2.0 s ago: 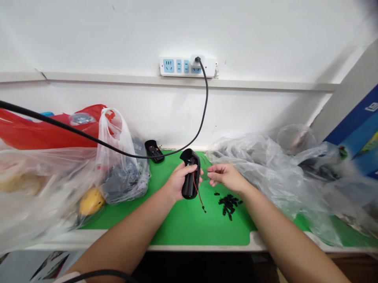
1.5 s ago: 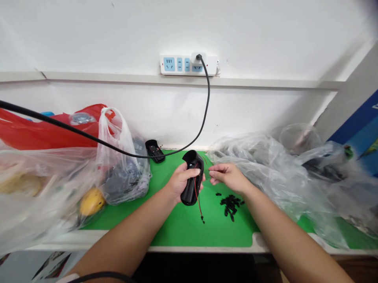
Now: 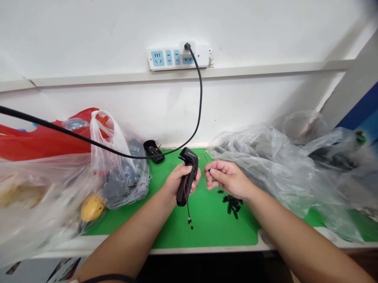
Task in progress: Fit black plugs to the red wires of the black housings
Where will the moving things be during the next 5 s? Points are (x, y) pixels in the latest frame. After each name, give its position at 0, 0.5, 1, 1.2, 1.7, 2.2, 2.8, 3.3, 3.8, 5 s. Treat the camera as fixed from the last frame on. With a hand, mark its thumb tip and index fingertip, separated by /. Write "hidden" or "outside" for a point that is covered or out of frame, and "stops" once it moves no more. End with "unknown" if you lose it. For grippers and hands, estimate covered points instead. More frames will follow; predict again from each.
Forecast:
black plastic housing with red wire: (187, 176) (190, 174) (195, 177) (196, 177) (197, 178) (194, 177) (196, 179) (197, 180) (201, 184) (212, 178)
left hand: (194, 168)/(199, 165) (198, 165)/(194, 164) (204, 169)/(197, 166) (205, 169)/(198, 165) (205, 169)/(199, 163) (202, 172)/(196, 158) (203, 174)/(199, 163) (204, 175)/(199, 166) (209, 181)/(208, 173) (221, 192)/(216, 183)
right hand: (210, 171)/(205, 171) (214, 169)/(211, 166) (207, 172)/(207, 170) (208, 172)/(207, 169) (207, 173)/(207, 171) (203, 173)/(208, 186) (204, 181)/(200, 182) (204, 181)/(201, 182) (219, 155)/(214, 165) (225, 161)/(207, 158)

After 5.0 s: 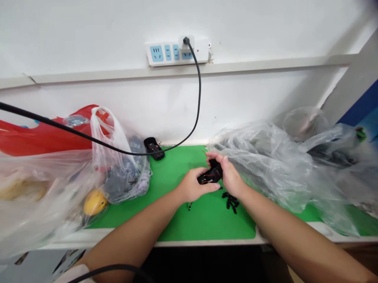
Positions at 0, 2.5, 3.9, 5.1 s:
black plastic housing with red wire: (154, 149) (161, 152) (195, 164) (194, 166)
red and black wire lead: hidden hidden (203, 160) (212, 155)
left hand: (220, 188)/(215, 179) outside (197, 158)/(199, 153) (198, 158)/(199, 156)
right hand: (224, 158)/(207, 155) (175, 165)/(182, 148) (209, 159)/(207, 162) (220, 152)/(217, 155)

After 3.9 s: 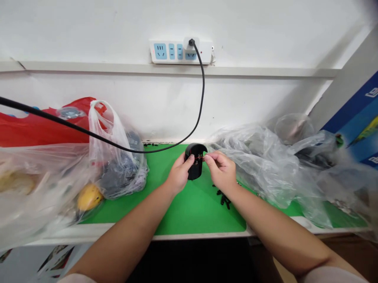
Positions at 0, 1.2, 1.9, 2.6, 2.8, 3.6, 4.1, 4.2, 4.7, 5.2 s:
black plastic housing with red wire: (194, 161) (194, 163) (192, 161) (192, 162) (191, 161) (178, 154) (180, 155) (179, 155) (178, 155) (183, 158)
red and black wire lead: (201, 158) (209, 153) (205, 160) (204, 159) (203, 159) (191, 163) (191, 163) (191, 163) (191, 180) (191, 198)
left hand: (195, 156)/(197, 151) (196, 156)/(197, 154) (193, 154)/(193, 152) (193, 153)/(193, 154) (191, 153)/(192, 154) (187, 154)/(183, 149) (189, 156)/(184, 149) (189, 156)/(184, 150) (188, 155)/(183, 150) (189, 157)/(190, 155)
right hand: (207, 157)/(205, 160) (217, 151)/(214, 153) (211, 159)/(208, 160) (211, 160)/(206, 158) (211, 160)/(207, 159) (197, 171)/(194, 172) (196, 172)/(194, 172) (196, 172)/(194, 171) (195, 174)/(193, 164) (196, 162)/(195, 162)

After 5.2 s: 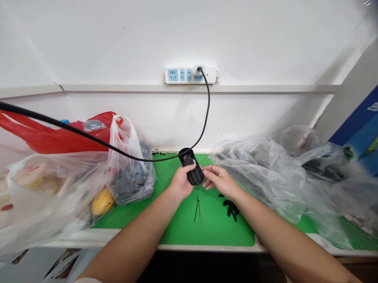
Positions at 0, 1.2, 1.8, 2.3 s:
black plastic housing with red wire: (191, 167) (204, 172) (204, 175) (198, 172)
red and black wire lead: (198, 208) (206, 163) (203, 169) hidden
left hand: (196, 166)/(197, 164) (206, 176)/(204, 167) (206, 173)/(203, 168) (200, 171)/(199, 167)
right hand: (204, 171)/(202, 171) (208, 173)/(210, 170) (206, 178)/(205, 180) (208, 172)/(207, 170)

